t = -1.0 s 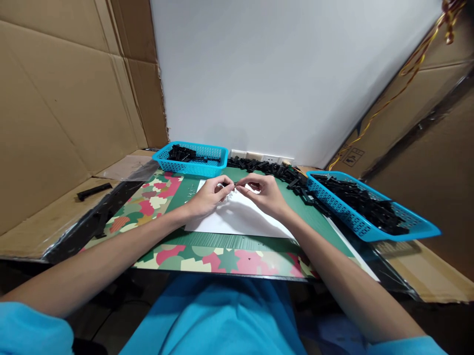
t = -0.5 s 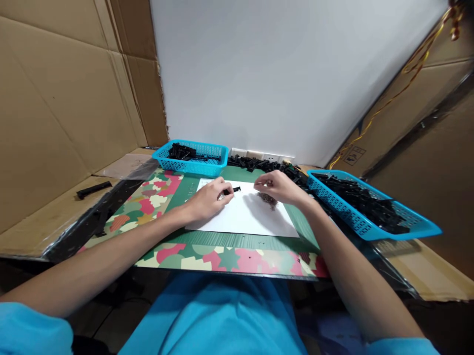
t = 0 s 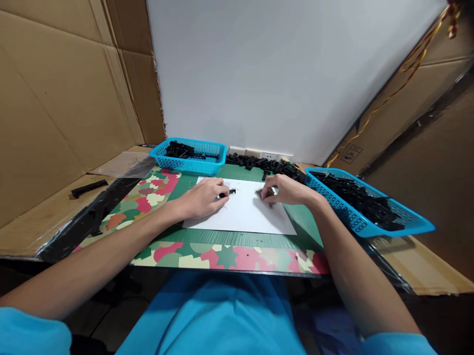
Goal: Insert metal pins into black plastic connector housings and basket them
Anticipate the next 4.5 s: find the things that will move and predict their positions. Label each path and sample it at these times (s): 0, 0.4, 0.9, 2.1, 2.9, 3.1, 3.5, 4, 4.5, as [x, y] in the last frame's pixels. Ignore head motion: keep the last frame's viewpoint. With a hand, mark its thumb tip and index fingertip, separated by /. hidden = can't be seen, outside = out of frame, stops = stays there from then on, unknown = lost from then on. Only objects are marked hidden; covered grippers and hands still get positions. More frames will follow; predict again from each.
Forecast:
black plastic connector housing: [229, 192] [232, 187] [239, 187] [235, 182] [238, 189] [238, 191] [235, 191] [236, 192] [241, 193]
left hand: [228, 197]/[227, 199] [231, 192]/[233, 194] [237, 192]/[238, 195] [239, 183]/[236, 187] [240, 185]/[237, 194] [240, 186]/[238, 195] [239, 184]/[237, 193] [240, 185]/[239, 195] [243, 191]/[235, 201]
right hand: [265, 199]/[265, 200] [271, 209]/[271, 207] [266, 192]/[267, 194] [242, 183]/[241, 188] [242, 188]/[242, 189] [242, 187]/[243, 187] [241, 188]/[240, 188] [244, 190]/[240, 191] [244, 195]/[240, 189]

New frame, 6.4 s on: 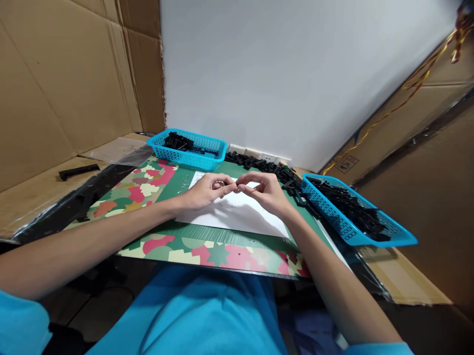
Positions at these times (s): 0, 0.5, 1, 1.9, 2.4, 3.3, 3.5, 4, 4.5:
black plastic connector housing: [231, 183] [236, 178] [235, 177] [236, 184] [237, 195] stops
left hand: [238, 187]/[236, 192] [237, 186]/[236, 189] [236, 186]/[236, 188] [237, 184]/[234, 193] [238, 196]/[233, 194] [241, 197]/[228, 199] stops
right hand: [238, 187]/[236, 186] [237, 188]/[238, 190] [241, 183]/[242, 187] [238, 186]/[239, 189] [248, 192]/[249, 195] [242, 196]/[242, 198] [243, 197]/[243, 198] [244, 194]/[243, 197] [246, 177]/[246, 182]

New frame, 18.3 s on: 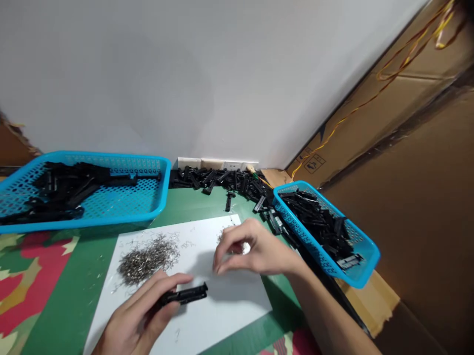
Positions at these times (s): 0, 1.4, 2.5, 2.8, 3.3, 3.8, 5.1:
black plastic connector housing: [185, 295] [189, 269] [185, 265] [184, 267] [181, 272] [193, 287] [193, 286]
left hand: [177, 295]/[186, 278] [178, 284]/[193, 273] [184, 292]/[198, 280] [186, 297]/[194, 285] [183, 291]/[191, 296] [193, 305]/[206, 295] [173, 303]/[199, 292]
right hand: [215, 272]/[217, 267] [241, 262]/[233, 271] [218, 269]/[222, 275] [194, 275]/[199, 281] [187, 287]/[190, 294] [209, 263]/[210, 270] [206, 271]/[208, 283]

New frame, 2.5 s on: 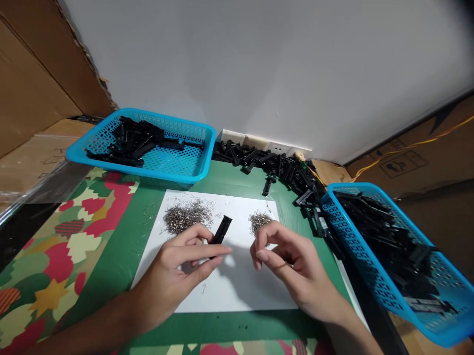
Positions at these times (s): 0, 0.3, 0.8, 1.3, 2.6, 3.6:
black plastic connector housing: [220, 234] [219, 235] [216, 239] [224, 255] stops
left hand: [217, 257]/[231, 251] [219, 262]/[227, 255] [217, 256]/[222, 262] [222, 271]/[236, 267] [205, 262]/[229, 262] [205, 266]/[227, 268]
right hand: [257, 250]/[259, 257] [232, 246]/[234, 254] [222, 255]/[223, 261] [242, 239]/[241, 246] [238, 245]/[237, 257] [242, 223]/[228, 232]

